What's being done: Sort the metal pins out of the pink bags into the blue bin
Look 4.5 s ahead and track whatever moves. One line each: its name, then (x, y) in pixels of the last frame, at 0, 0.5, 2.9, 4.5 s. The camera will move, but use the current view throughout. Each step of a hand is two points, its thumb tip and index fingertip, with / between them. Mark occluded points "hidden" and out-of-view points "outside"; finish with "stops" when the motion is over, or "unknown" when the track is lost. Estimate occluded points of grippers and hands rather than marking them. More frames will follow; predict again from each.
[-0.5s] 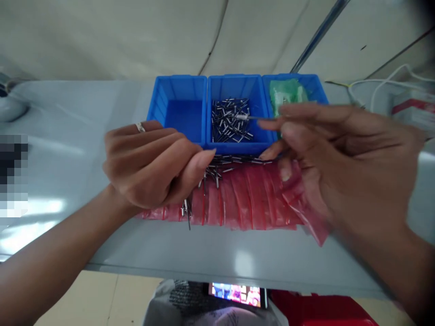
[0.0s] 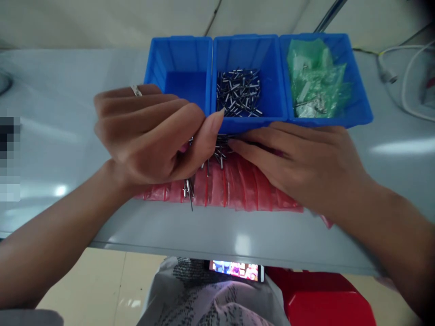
left hand: (197, 118)/(168, 152) (201, 124)/(183, 146) (196, 124)/(197, 134) (174, 100)/(170, 117)
right hand: (254, 146)/(234, 141) (254, 145)/(239, 135) (248, 151)/(232, 145) (280, 128)/(257, 107)

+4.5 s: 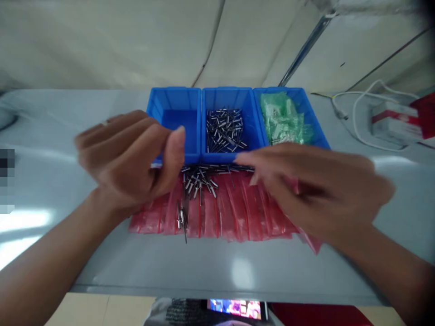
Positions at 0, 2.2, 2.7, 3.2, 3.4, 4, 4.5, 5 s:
silver rivet pin: hidden hidden hidden hidden hidden hidden (237, 163) (242, 149)

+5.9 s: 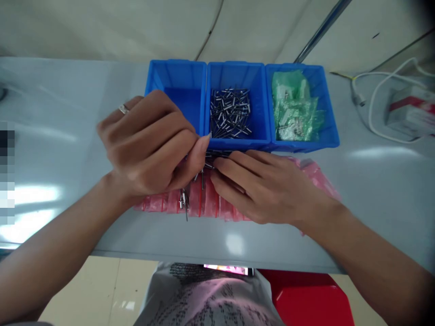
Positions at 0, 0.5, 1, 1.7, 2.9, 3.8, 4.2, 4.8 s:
silver rivet pin: hidden (238, 164) (240, 149) hidden hidden hidden hidden hidden
left hand: (194, 141)/(188, 148) (217, 165)/(217, 156) (206, 164)/(204, 155) (188, 137)/(182, 153) (220, 170)/(212, 163) (204, 148)/(218, 136) (204, 146)/(218, 135) (207, 154)/(216, 148)
right hand: (221, 180)/(216, 177) (246, 159)/(243, 157) (253, 145)/(260, 130) (206, 199)/(202, 192) (254, 160)/(260, 157) (228, 170)/(219, 165) (229, 165)/(219, 161) (253, 149)/(257, 143)

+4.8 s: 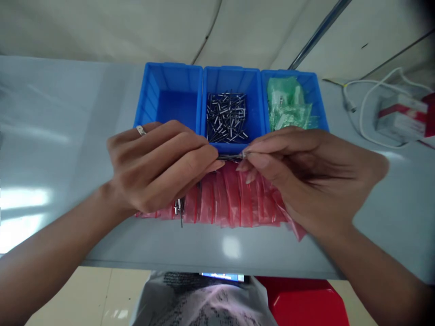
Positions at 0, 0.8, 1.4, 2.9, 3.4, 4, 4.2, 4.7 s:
silver rivet pin: hidden hidden hidden hidden hidden (233, 159) (235, 159) (230, 167)
left hand: (204, 159)/(213, 153) (185, 139)/(192, 139) (158, 114)/(176, 132) (188, 140)/(200, 132) (189, 149)/(203, 140) (207, 159)/(214, 157) (217, 170)/(216, 153) (213, 174)/(211, 164)
right hand: (250, 154)/(253, 149) (218, 199)/(197, 193) (189, 215)/(183, 206) (238, 176)/(216, 163) (225, 171)/(213, 166) (247, 159)/(245, 163) (254, 152)/(250, 145) (245, 162)/(245, 159)

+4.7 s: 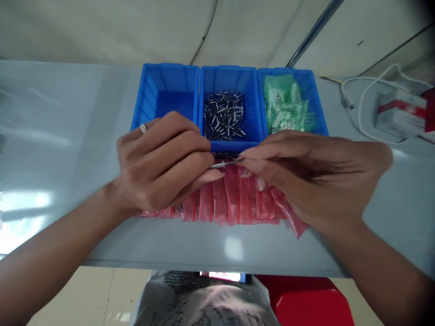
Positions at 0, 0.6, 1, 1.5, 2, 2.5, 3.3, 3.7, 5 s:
silver rivet pin: hidden hidden hidden hidden (226, 160) (237, 165) (222, 160) (244, 168) hidden
left hand: (210, 172)/(208, 161) (194, 148)/(195, 148) (193, 151)/(196, 151) (194, 151)/(197, 152) (196, 159)/(203, 149) (226, 175)/(216, 164) (207, 168)/(207, 166) (221, 177)/(218, 166) (188, 156)/(197, 153)
right hand: (242, 158)/(240, 154) (233, 171)/(216, 170) (233, 170)/(215, 163) (228, 171)/(212, 165) (240, 160)/(224, 154) (250, 155)/(248, 136) (239, 165)/(225, 163) (253, 153)/(233, 160) (253, 153)/(227, 157)

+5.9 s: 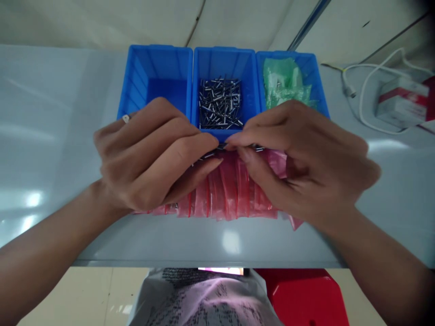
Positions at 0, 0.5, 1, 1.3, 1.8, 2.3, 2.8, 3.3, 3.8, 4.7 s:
silver rivet pin: (223, 146) (226, 156) (222, 157) hidden hidden hidden hidden hidden hidden hidden
silver rivet pin: hidden hidden hidden hidden hidden (239, 147) (231, 147) (248, 122) hidden hidden
left hand: (192, 161)/(250, 135) (192, 162)/(224, 155) (193, 163)/(200, 151) (166, 130)/(178, 142) (171, 140)/(185, 148) (205, 170)/(207, 147) (175, 154)/(218, 145) (185, 149)/(224, 136) (188, 137)/(203, 129) (198, 156)/(212, 143)
right hand: (245, 149)/(227, 147) (233, 155)/(238, 155) (240, 152)/(253, 139) (303, 101)/(308, 60) (246, 154)/(227, 152) (256, 143)/(234, 152) (251, 155)/(263, 137) (266, 126)/(280, 111) (248, 153)/(230, 154) (252, 148)/(253, 134)

